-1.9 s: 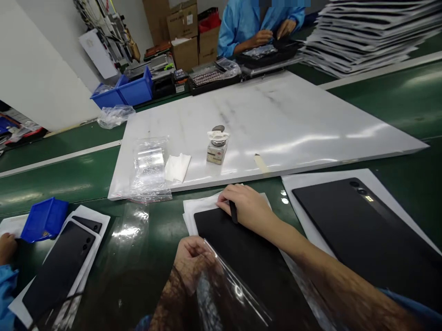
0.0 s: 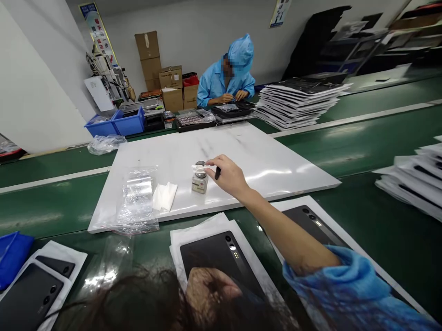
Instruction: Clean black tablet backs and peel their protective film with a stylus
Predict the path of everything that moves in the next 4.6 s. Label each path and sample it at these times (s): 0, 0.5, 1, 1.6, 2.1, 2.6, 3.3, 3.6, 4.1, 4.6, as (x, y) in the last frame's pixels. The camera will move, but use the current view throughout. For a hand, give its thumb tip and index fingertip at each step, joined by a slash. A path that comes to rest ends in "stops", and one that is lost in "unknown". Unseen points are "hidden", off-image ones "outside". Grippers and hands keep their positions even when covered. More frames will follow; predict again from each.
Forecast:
black stylus-like tweezers: (218, 172) (259, 249) (250, 243) (264, 263) (266, 247) (264, 242) (252, 243) (242, 187) (248, 185) (290, 276)
clear plastic film sheet: (238, 308) (251, 317) (254, 321) (255, 317) (255, 318) (253, 320) (252, 326) (243, 312) (239, 312) (238, 320)
small white cleaning wipe: (203, 168) (229, 229) (227, 232) (235, 252) (236, 230) (237, 229) (228, 230) (218, 176) (202, 169) (202, 169)
left hand: (237, 287)/(240, 289) (237, 291)/(242, 293) (237, 293)/(242, 298) (237, 291)/(244, 300) (237, 293)/(241, 297) (238, 295)/(241, 299) (238, 293)/(241, 296) (233, 287)/(235, 289) (227, 280)/(228, 282) (226, 278)/(227, 280)
right hand: (205, 168)/(203, 168) (233, 230)/(231, 234) (228, 231)/(227, 235) (235, 239)/(235, 246) (240, 231)/(240, 233) (244, 229)/(244, 234) (232, 228)/(230, 232) (221, 178)/(221, 179) (230, 171)/(219, 171) (254, 271)/(266, 281)

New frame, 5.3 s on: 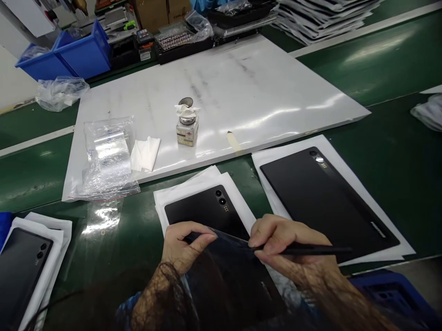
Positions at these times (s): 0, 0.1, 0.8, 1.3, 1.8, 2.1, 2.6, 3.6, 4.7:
black stylus-like tweezers: (300, 250) (302, 247) (257, 191) (256, 192) (278, 196) (294, 235) (300, 240) (263, 201) (259, 220)
clear plastic film sheet: (224, 274) (226, 272) (229, 261) (230, 260) (230, 262) (231, 268) (231, 272) (229, 262) (229, 262)
right hand: (250, 245)/(265, 256) (250, 236)/(265, 243) (231, 187)/(242, 193) (229, 189)/(243, 193) (252, 194)/(258, 197) (261, 240)/(268, 245) (259, 244)/(270, 250) (237, 196)/(247, 202) (240, 205)/(224, 203)

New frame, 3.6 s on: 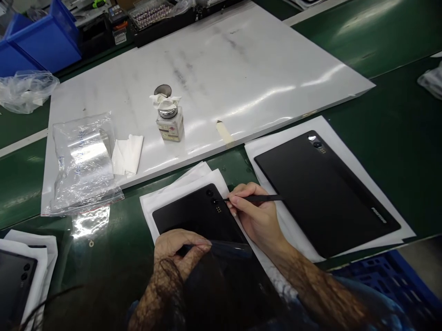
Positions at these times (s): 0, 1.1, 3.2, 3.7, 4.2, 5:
black stylus-like tweezers: (256, 199) (253, 218) (285, 212) (397, 213) (396, 120) (229, 136)
clear plastic film sheet: (221, 274) (221, 273) (206, 293) (214, 276) (220, 262) (212, 261)
small white cleaning wipe: (165, 101) (165, 101) (165, 101) (165, 101) (165, 101) (191, 126)
black tablet back on white sheet: (209, 252) (209, 252) (209, 252) (264, 239) (329, 192) (329, 192)
left hand: (207, 242)/(209, 242) (206, 242)/(209, 243) (169, 256)/(176, 270) unknown
right hand: (227, 195)/(240, 200) (233, 202)/(215, 203) (234, 177)/(226, 168) (306, 197)/(302, 183) (350, 109)/(352, 121) (198, 124)/(201, 131)

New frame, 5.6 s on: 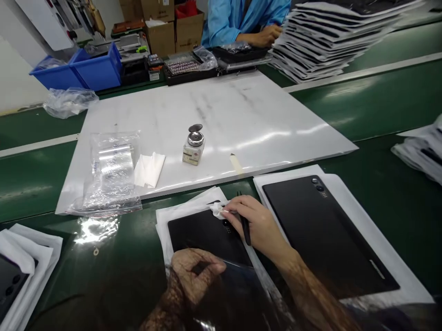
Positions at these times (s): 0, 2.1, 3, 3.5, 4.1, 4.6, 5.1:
black stylus-like tweezers: (245, 225) (250, 243) (209, 143) (302, 256) (291, 248) (307, 265) (261, 218)
clear plastic film sheet: (231, 292) (234, 292) (220, 278) (221, 289) (221, 291) (220, 289) (224, 286)
small white cleaning wipe: (218, 210) (224, 229) (192, 136) (197, 136) stops
left hand: (220, 263)/(222, 264) (224, 261)/(221, 264) (203, 247)/(205, 249) (203, 248)/(205, 251) (203, 249)/(205, 251) (204, 248)/(205, 250) (206, 251)/(208, 252)
right hand: (225, 206)/(223, 212) (228, 224)/(226, 230) (195, 136)/(194, 131) (260, 247)/(264, 254) (249, 254)/(263, 253) (266, 265)/(281, 274) (236, 207)/(248, 215)

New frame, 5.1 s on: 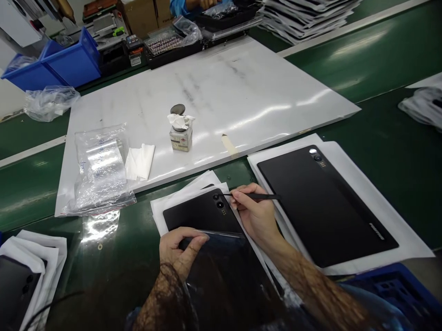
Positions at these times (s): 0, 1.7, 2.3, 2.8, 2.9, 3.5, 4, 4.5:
black stylus-like tweezers: (253, 196) (245, 236) (276, 245) (256, 224) (254, 225) (259, 227) (270, 246) (257, 203)
left hand: (201, 234)/(203, 235) (206, 238)/(204, 240) (206, 238)/(207, 242) stops
right hand: (227, 188)/(241, 194) (224, 234)/(218, 215) (248, 232)/(230, 220) (219, 231)/(230, 227) (217, 232)/(230, 230) (219, 230)/(232, 234) (224, 240)/(237, 247) (230, 201)/(242, 203)

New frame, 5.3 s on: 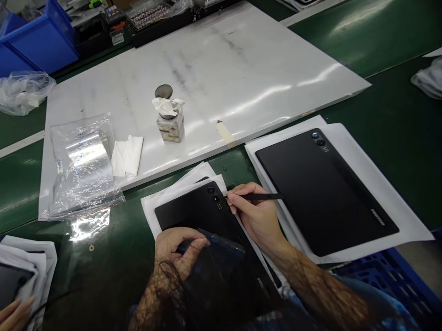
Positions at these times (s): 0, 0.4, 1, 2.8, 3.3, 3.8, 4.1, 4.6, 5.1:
black stylus-like tweezers: (256, 196) (275, 214) (241, 213) (213, 237) (334, 253) (416, 120) (219, 109) (234, 161) (224, 192)
clear plastic film sheet: (215, 265) (216, 266) (215, 263) (207, 310) (213, 287) (218, 268) (220, 259) (221, 269) (219, 269)
small white cleaning wipe: (168, 107) (168, 107) (168, 107) (168, 107) (168, 107) (168, 107) (168, 107) (202, 150) (199, 184)
black tablet back on white sheet: (211, 250) (211, 250) (211, 250) (211, 250) (236, 254) (342, 195) stops
left hand: (202, 236)/(204, 239) (203, 236)/(205, 240) (200, 237)/(204, 240) (171, 278)/(176, 274) unknown
right hand: (224, 193)/(238, 197) (242, 192)/(235, 195) (225, 193)/(208, 198) (183, 205)/(182, 217) (277, 238)/(266, 218) (349, 113)/(353, 123) (194, 104)/(191, 103) (203, 147)/(202, 151) (207, 177)/(206, 183)

